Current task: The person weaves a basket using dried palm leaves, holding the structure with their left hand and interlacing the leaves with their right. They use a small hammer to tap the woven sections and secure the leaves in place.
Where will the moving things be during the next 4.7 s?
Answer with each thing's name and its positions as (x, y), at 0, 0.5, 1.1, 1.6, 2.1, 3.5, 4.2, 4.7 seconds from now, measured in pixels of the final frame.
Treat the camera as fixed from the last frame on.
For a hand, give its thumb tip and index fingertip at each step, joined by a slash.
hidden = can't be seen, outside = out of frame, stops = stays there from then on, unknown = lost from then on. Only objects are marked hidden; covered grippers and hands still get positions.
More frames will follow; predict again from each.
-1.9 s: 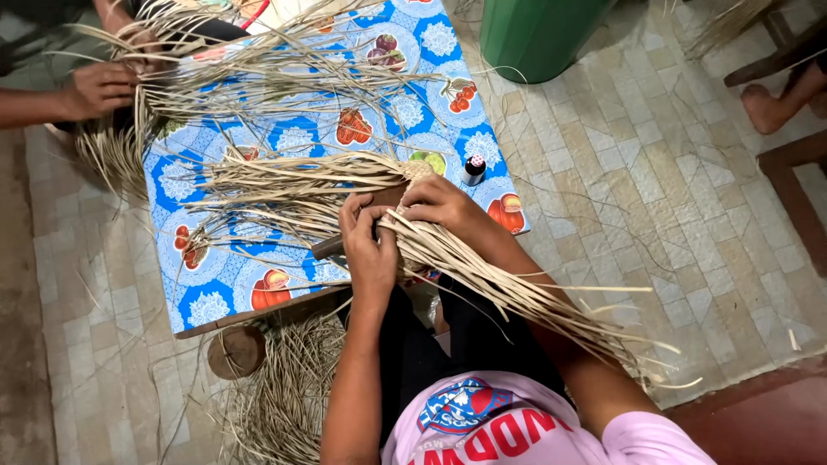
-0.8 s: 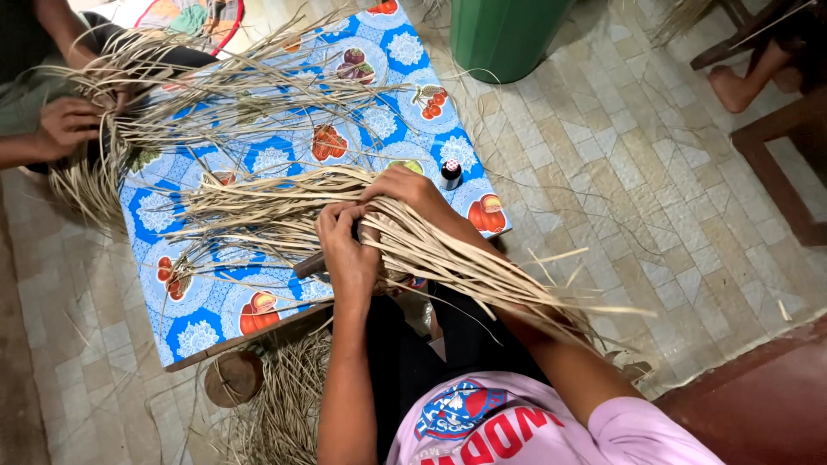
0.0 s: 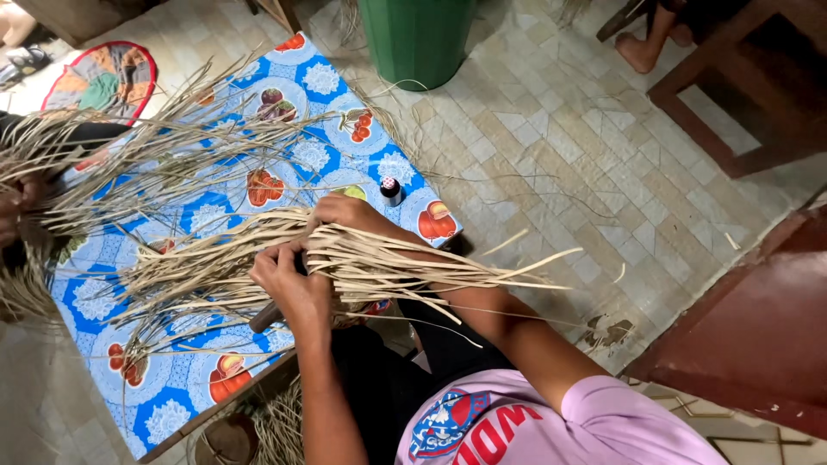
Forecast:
partly woven palm leaf basket: (317, 252) (320, 254) (315, 256) (312, 265) (299, 267) (295, 271) (279, 279) (270, 272)
left hand: (312, 257)/(305, 255) (309, 249)/(306, 248) (311, 251)/(306, 248) (309, 244)/(305, 247) (304, 245)/(303, 244) (233, 222)/(234, 222) (237, 274)/(245, 273) (324, 267)/(307, 250)
right hand: (308, 250)/(305, 237) (332, 255)/(323, 242) (326, 243)/(319, 239) (297, 232)/(298, 236) (311, 238)/(312, 229) (394, 262)/(404, 274) (383, 220)/(376, 200) (299, 233)/(287, 229)

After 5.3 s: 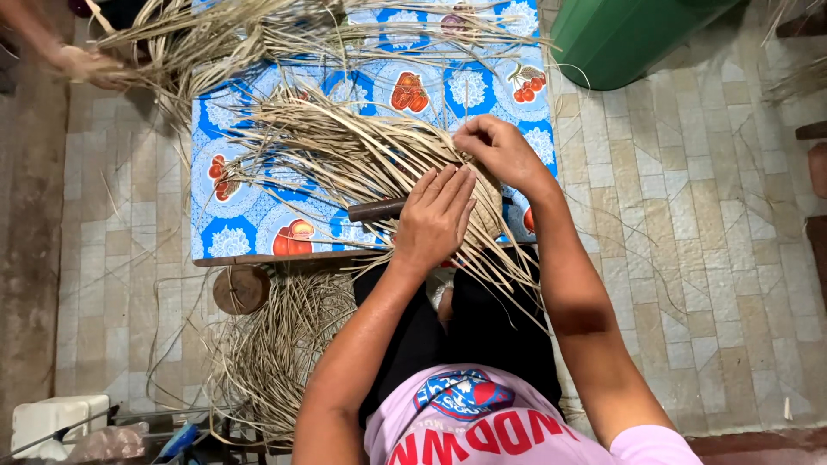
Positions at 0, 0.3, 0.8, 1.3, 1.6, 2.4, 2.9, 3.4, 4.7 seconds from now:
partly woven palm leaf basket: (437, 176) (437, 178) (439, 179) (444, 184) (445, 185) (429, 193) (429, 192) (426, 198) (430, 190)
left hand: (478, 199)/(475, 176) (479, 199)/(476, 177) (478, 200)/(476, 179) (444, 177)/(460, 167) (441, 166)/(449, 161) (412, 210)/(409, 224) (406, 212)/(402, 221) (413, 212)/(408, 226) (414, 216)/(408, 232)
right hand: (454, 142)/(453, 141) (455, 155)/(457, 148) (448, 148)/(450, 140) (469, 157)/(473, 153) (418, 226)/(416, 223) (388, 289)/(393, 298) (394, 330)/(404, 318) (486, 207)/(487, 198) (424, 90)/(459, 41)

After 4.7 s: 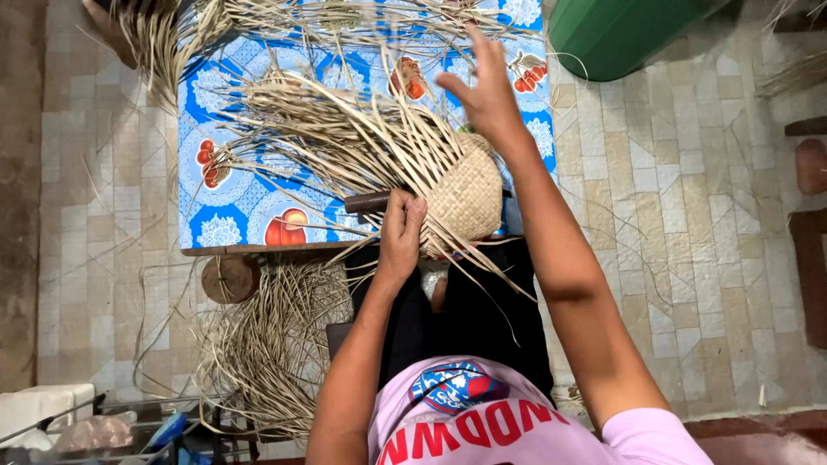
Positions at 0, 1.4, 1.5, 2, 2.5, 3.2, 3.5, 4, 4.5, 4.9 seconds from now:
partly woven palm leaf basket: (439, 174) (438, 180) (438, 181) (434, 183) (434, 181) (435, 183) (438, 183) (438, 183) (433, 184) (433, 193)
left hand: (420, 200)/(413, 217) (417, 202)/(415, 218) (417, 202)/(415, 218) (413, 202)/(414, 219) (417, 201)/(415, 217) (411, 205)/(411, 221) (406, 206)/(413, 222) (409, 204)/(415, 229) (403, 202)/(418, 214) (395, 229)/(411, 237)
right hand: (434, 70)/(470, 20) (471, 170)/(482, 122) (461, 181)/(474, 123) (452, 184)/(469, 128) (429, 205)/(443, 189) (593, 197)/(600, 210) (508, 194)/(527, 161) (481, 151)/(494, 136) (483, 176)/(487, 147) (459, 240)/(501, 179)

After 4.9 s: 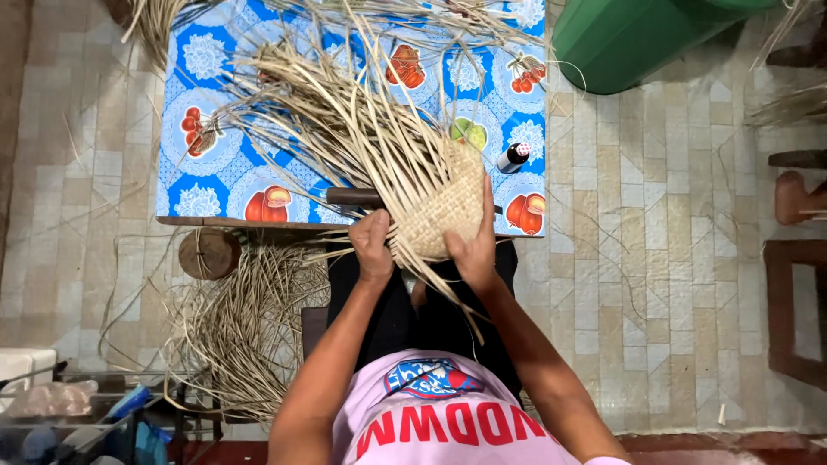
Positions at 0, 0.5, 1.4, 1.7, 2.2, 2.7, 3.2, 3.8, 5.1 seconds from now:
partly woven palm leaf basket: (423, 185) (416, 194) (403, 170) (402, 167) (406, 163) (406, 165) (406, 166) (407, 163) (400, 163)
left hand: (381, 218)/(397, 227) (366, 236)/(379, 253) (367, 198)/(376, 222) (369, 198)/(373, 225) (373, 194)/(374, 223) (373, 191)/(374, 221) stops
right hand: (443, 234)/(492, 176) (429, 258)/(479, 200) (444, 151)/(442, 147) (442, 149)/(443, 148) (445, 146)/(447, 141) (442, 150)/(445, 125) (442, 157)/(444, 127) (441, 147)/(441, 119) (421, 169)/(433, 115)

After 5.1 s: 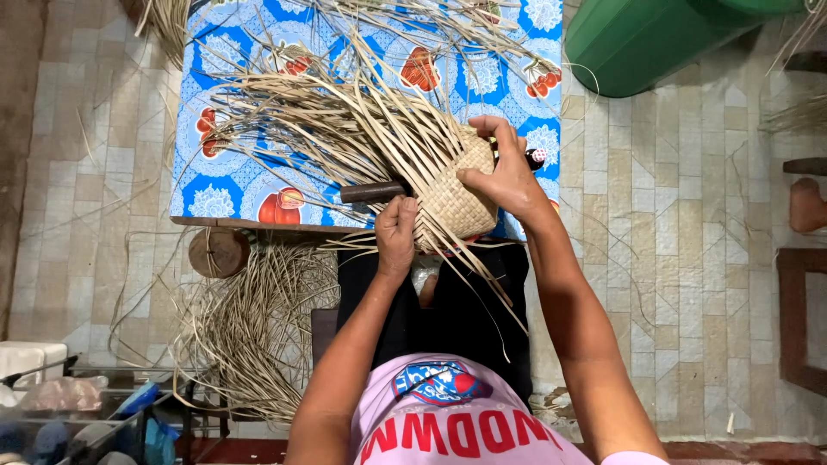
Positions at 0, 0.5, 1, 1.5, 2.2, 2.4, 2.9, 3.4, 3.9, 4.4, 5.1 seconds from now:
right hand: (460, 180)/(474, 124) (468, 170)/(478, 123) (461, 188)/(470, 126) (459, 182)/(476, 127) (457, 191)/(476, 130) (449, 206)/(468, 134) (450, 204)/(468, 136) (452, 201)/(471, 134) (448, 194)/(470, 129) (443, 205)/(471, 128) (452, 197)/(477, 132)

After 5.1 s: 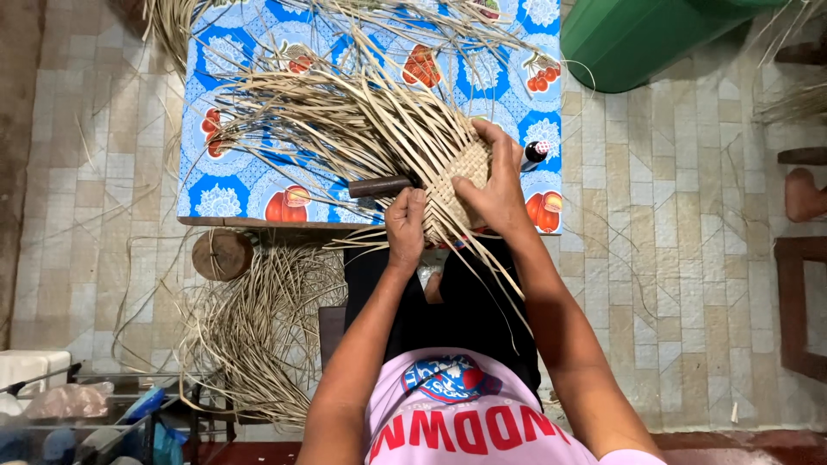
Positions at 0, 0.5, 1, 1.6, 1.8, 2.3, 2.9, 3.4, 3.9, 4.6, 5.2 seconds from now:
left hand: (414, 189)/(425, 218) (420, 189)/(420, 217) (415, 175)/(420, 207) (418, 176)/(419, 207) (415, 180)/(419, 206) (411, 180)/(421, 205) (413, 181)/(419, 205) (417, 172)/(425, 200) stops
right hand: (456, 186)/(478, 121) (448, 190)/(473, 119) (437, 192)/(468, 122) (491, 157)/(514, 118) (439, 194)/(493, 133) (490, 138)/(506, 117) (463, 155)/(499, 120) (455, 178)/(467, 148) (479, 196)/(480, 186) (437, 180)/(445, 183) (451, 214)/(463, 211)

